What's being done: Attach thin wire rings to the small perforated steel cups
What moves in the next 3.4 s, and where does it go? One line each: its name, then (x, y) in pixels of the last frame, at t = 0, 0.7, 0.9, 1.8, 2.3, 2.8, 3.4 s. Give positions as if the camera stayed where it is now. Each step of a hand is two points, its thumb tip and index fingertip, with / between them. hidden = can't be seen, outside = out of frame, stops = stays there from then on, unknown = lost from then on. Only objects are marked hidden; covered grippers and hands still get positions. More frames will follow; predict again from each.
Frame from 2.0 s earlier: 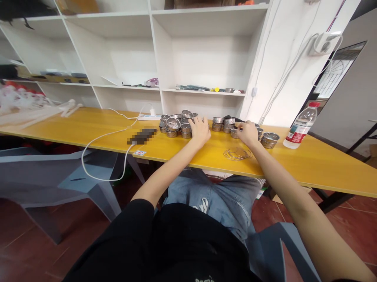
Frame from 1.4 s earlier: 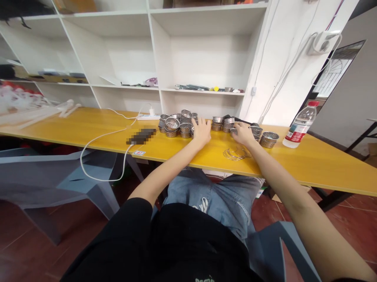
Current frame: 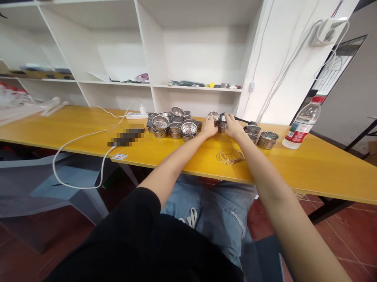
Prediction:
small perforated steel cup: (213, 118) (219, 117) (223, 127) (218, 137) (220, 136) (220, 136) (222, 138)
small perforated steel cup: (223, 121) (230, 119) (232, 119) (228, 125) stops
thin wire ring: hidden hidden hidden hidden hidden (225, 151) (229, 128)
left hand: (217, 127)/(215, 119) (220, 121)/(218, 121) (223, 131)/(218, 130) (219, 143)/(221, 133) (222, 140)/(219, 138) (222, 140)/(218, 138) (225, 143)/(217, 141)
right hand: (225, 129)/(223, 114) (231, 125)/(229, 124) (232, 123)/(230, 124) (222, 143)/(223, 138) (224, 153)/(228, 147) (224, 157)/(226, 147) (226, 131)/(231, 127)

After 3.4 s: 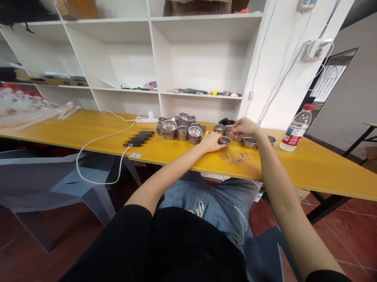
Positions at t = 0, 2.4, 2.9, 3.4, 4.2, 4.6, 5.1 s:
small perforated steel cup: (224, 141) (223, 136) stops
thin wire ring: (231, 132) hidden (224, 129) stops
left hand: (227, 146)/(220, 143) (225, 142)/(223, 131) (224, 142)/(222, 129) (224, 141)/(223, 129) (224, 141)/(223, 128) (225, 142)/(221, 131) (225, 142)/(221, 132)

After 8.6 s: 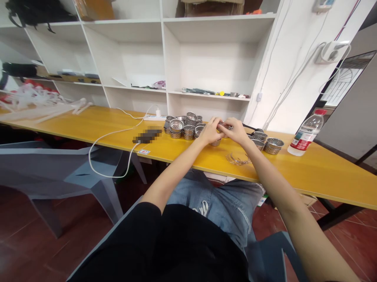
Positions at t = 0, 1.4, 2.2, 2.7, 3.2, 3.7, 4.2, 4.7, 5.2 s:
small perforated steel cup: (220, 128) (188, 125) stops
small perforated steel cup: (216, 143) (216, 143) (215, 143) (217, 143) (222, 145) (224, 144) (226, 143) stops
thin wire ring: hidden hidden hidden (232, 159) (234, 155) (235, 150) (233, 145) (233, 145) (231, 138)
left hand: (224, 132)/(223, 125) (195, 122)/(189, 117) (224, 135)/(222, 133) (223, 141)/(224, 137) (225, 144)/(228, 140) (226, 144)/(230, 141) (226, 146)/(232, 142) (228, 144)/(229, 140) (228, 146)/(226, 140)
right hand: (217, 125)/(221, 131) (227, 130)/(226, 131) (226, 150)/(234, 147) (226, 161)/(234, 156) (227, 158)/(234, 151) (234, 150)/(238, 146) (232, 143)/(235, 141) (235, 147)/(236, 144) (233, 139)/(235, 140)

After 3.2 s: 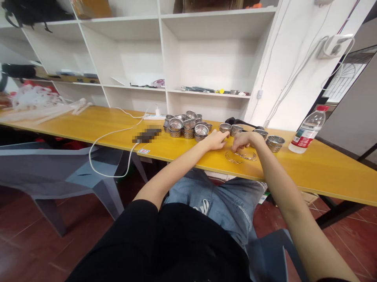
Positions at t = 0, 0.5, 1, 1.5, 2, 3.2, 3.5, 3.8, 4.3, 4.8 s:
small perforated steel cup: (222, 143) (225, 142) (226, 141) (226, 139) (226, 139) (225, 135) stops
thin wire ring: (234, 153) (236, 148) (234, 143) (233, 143) (231, 136) (225, 129) stops
left hand: (226, 142)/(228, 138) (226, 142)/(230, 139) (226, 144)/(232, 140) (228, 142)/(229, 138) (228, 144)/(226, 138) (230, 146)/(225, 131) stops
right hand: (228, 156)/(235, 150) (235, 148)/(239, 144) (232, 141)/(235, 139) (235, 145)/(237, 142) (233, 137)/(236, 138) (224, 132)/(227, 133) stops

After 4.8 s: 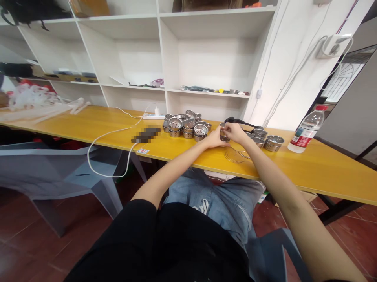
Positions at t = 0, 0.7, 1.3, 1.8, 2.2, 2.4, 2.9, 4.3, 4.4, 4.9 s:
left hand: (230, 146)/(225, 130) (230, 146)/(224, 130) (229, 146)/(225, 131) (230, 146)/(226, 128) (231, 134)/(223, 130) (229, 133)/(223, 134) (229, 131)/(225, 136) (234, 136)/(223, 140) stops
right hand: (224, 132)/(227, 132) (225, 131)/(227, 132) (225, 131)/(226, 133) (226, 133)/(223, 134) (225, 134)/(226, 134) (228, 135)/(226, 133) (227, 132)/(225, 132) (226, 135)/(224, 136) (225, 135)/(224, 136) (227, 139)/(219, 136)

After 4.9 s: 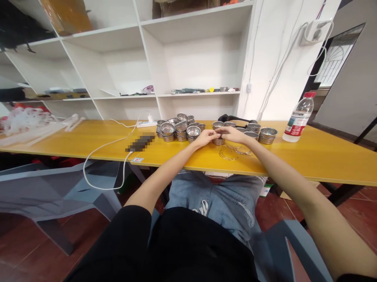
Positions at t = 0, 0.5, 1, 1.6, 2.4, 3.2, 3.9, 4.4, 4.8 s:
small perforated steel cup: (219, 140) (218, 140) (217, 140) (217, 140) (217, 135) (217, 135) (218, 135) (215, 130) (218, 132)
left hand: (224, 134)/(215, 139) (225, 133)/(217, 137) (223, 131)/(215, 137) (217, 133)/(213, 138) (222, 145)/(219, 128) (222, 144)/(218, 132) (222, 144)/(217, 132) (223, 139)/(213, 129) (224, 141)/(216, 130)
right hand: (220, 137)/(213, 134) (216, 138)/(212, 135) (215, 138)/(212, 135) (215, 138)/(219, 137) (213, 133)/(218, 135) (216, 133)/(220, 136) (216, 133)/(222, 137) (217, 129)/(222, 133) (218, 134)/(220, 136)

